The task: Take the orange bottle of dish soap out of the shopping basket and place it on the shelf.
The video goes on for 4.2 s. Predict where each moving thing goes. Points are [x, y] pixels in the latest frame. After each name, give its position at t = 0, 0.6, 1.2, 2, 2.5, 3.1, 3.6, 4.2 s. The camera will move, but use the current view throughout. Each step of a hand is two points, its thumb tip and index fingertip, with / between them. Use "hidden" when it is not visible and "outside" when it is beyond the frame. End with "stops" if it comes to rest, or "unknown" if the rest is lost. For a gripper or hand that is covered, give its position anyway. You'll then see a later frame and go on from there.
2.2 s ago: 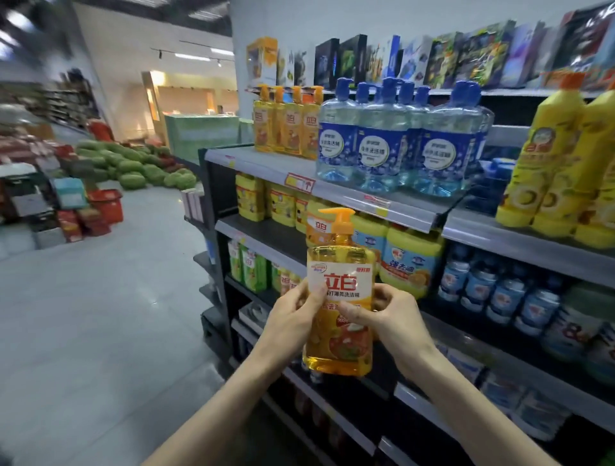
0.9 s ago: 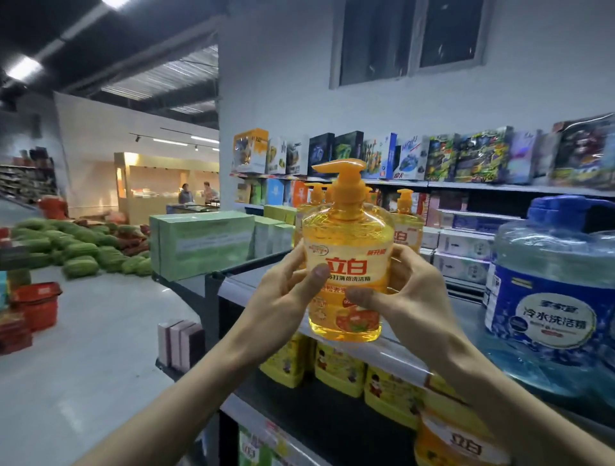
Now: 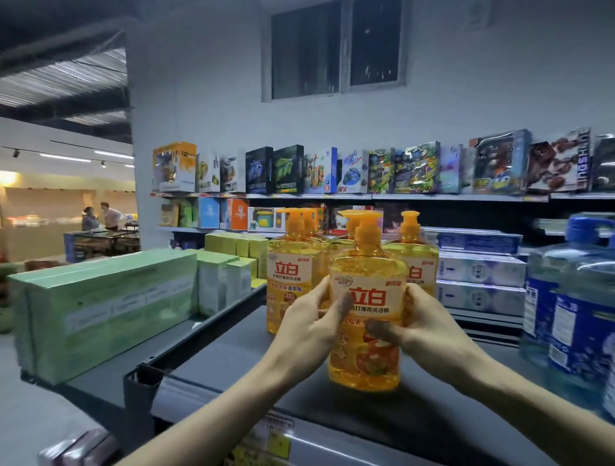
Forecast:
orange pump bottle of dish soap: [366, 312] [363, 309] [346, 290] [344, 290] [345, 287] [345, 287] hidden hidden
left hand: [350, 293]/[355, 277] [350, 342]/[343, 296] [324, 343]/[326, 336] [321, 339]/[323, 342] [376, 375]/[366, 350] unknown
right hand: [364, 327]/[375, 292] [371, 331]/[372, 306] [359, 308]/[364, 294] [361, 313]/[368, 303] [392, 364]/[406, 336] unknown

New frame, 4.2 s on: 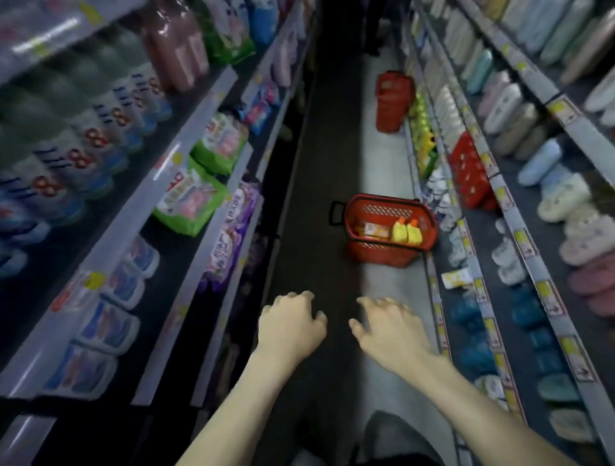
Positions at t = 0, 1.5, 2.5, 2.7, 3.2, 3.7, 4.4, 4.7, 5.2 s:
orange pump bottle of dish soap: hidden [404, 247] [404, 247] [406, 247] [405, 248] [411, 234] [420, 168] [424, 118] [419, 57]
left hand: [322, 311]/[313, 293] [385, 187]/[381, 192] [403, 232]/[399, 236] [408, 240]/[404, 244] [404, 246]/[404, 250] [411, 233]/[412, 237] [421, 158]/[421, 164] [417, 123]/[416, 115] [425, 65]/[416, 57]
right hand: [352, 316]/[358, 297] [398, 191]/[402, 192] [410, 234]/[409, 234] [411, 240]/[408, 239] [408, 238]/[406, 239] [418, 224]/[417, 225] [425, 151]/[425, 157] [422, 93]/[435, 100] outside/[433, 5]

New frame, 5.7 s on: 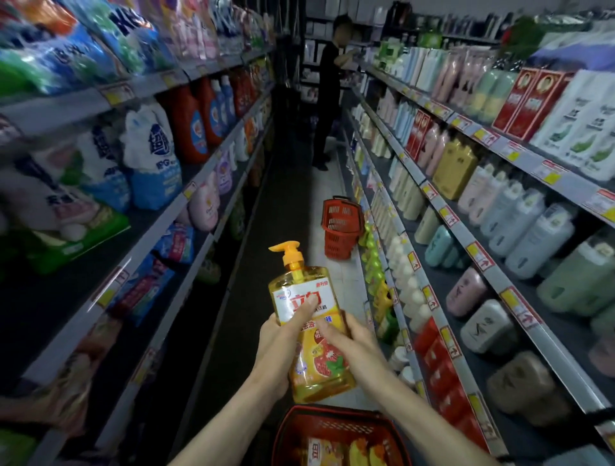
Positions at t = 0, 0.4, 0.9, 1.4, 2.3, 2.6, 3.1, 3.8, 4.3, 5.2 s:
orange pump bottle of dish soap: [310, 331] [256, 342] [158, 353] outside hidden hidden hidden hidden hidden hidden
left hand: [314, 303]/[320, 308] [234, 307]/[256, 317] [129, 346]/[130, 349] unknown
right hand: [316, 323]/[317, 314] [256, 332]/[259, 328] [171, 348]/[163, 322] unknown

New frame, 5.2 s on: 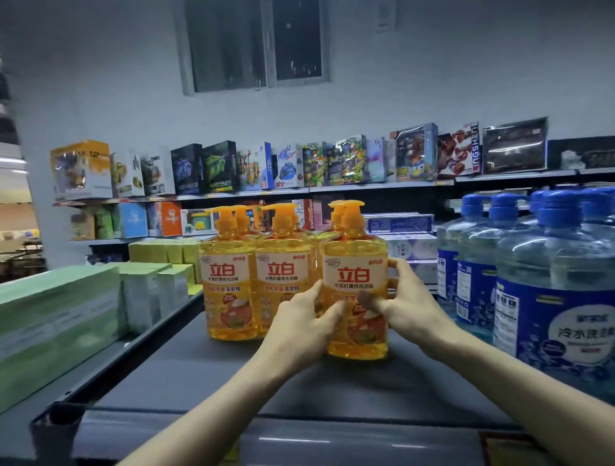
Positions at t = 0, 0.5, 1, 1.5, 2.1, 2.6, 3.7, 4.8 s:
orange pump bottle of dish soap: [356, 291] [346, 282] [346, 281] [347, 284] [347, 284] [347, 284] hidden hidden
left hand: [341, 299]/[331, 271] [341, 324]/[325, 289] [336, 321]/[333, 309] [318, 363]/[319, 343] [473, 422]/[457, 382] outside unknown
right hand: [354, 296]/[372, 262] [343, 286]/[353, 265] [346, 283]/[352, 269] [349, 326]/[374, 319] [522, 451]/[533, 402] outside unknown

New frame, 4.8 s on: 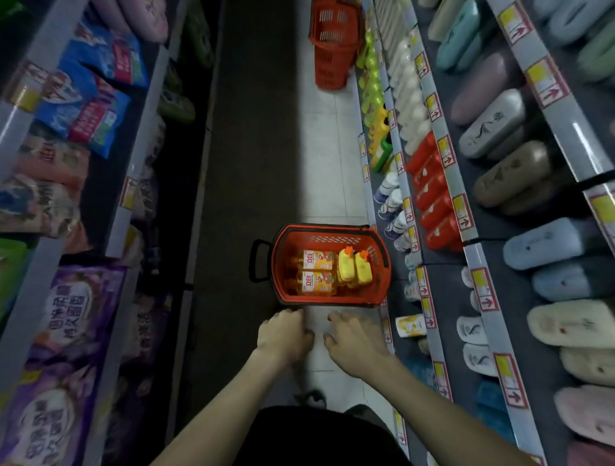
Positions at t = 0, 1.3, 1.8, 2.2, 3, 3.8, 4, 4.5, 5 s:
yellow detergent jug with orange pump: [346, 266] [346, 266] [345, 264] [348, 267] [361, 233] [360, 153] [368, 120] [352, 44] [296, 35]
left hand: [311, 330]/[305, 326] [346, 272]/[343, 277] [348, 284]/[347, 279] [354, 281]/[351, 279] [368, 254]/[372, 244] [340, 161]/[335, 138] [351, 138]/[363, 104] [349, 17]/[341, 12] outside
right hand: [327, 332]/[333, 319] [352, 272]/[356, 267] [344, 263]/[346, 266] [343, 261]/[346, 267] [359, 225]/[362, 229] [358, 126]/[392, 133] [362, 56]/[419, 57] outside [316, 14]/[321, 3]

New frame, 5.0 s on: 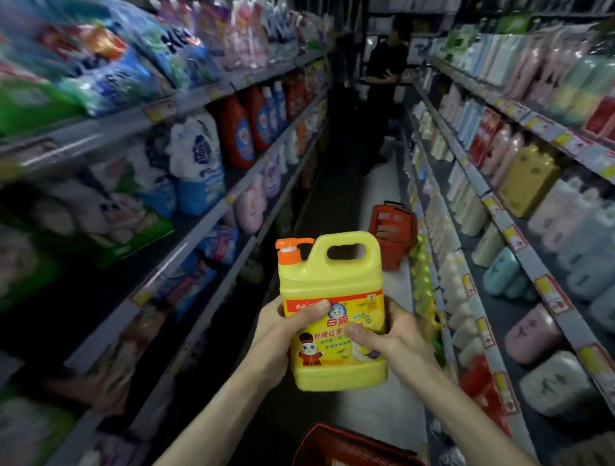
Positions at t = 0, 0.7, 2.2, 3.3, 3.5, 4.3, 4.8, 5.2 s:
yellow detergent jug with orange pump: [334, 315] outside hidden hidden hidden hidden hidden hidden
left hand: [326, 309]/[324, 293] outside unknown
right hand: [345, 330]/[355, 302] outside/[58, 463] unknown

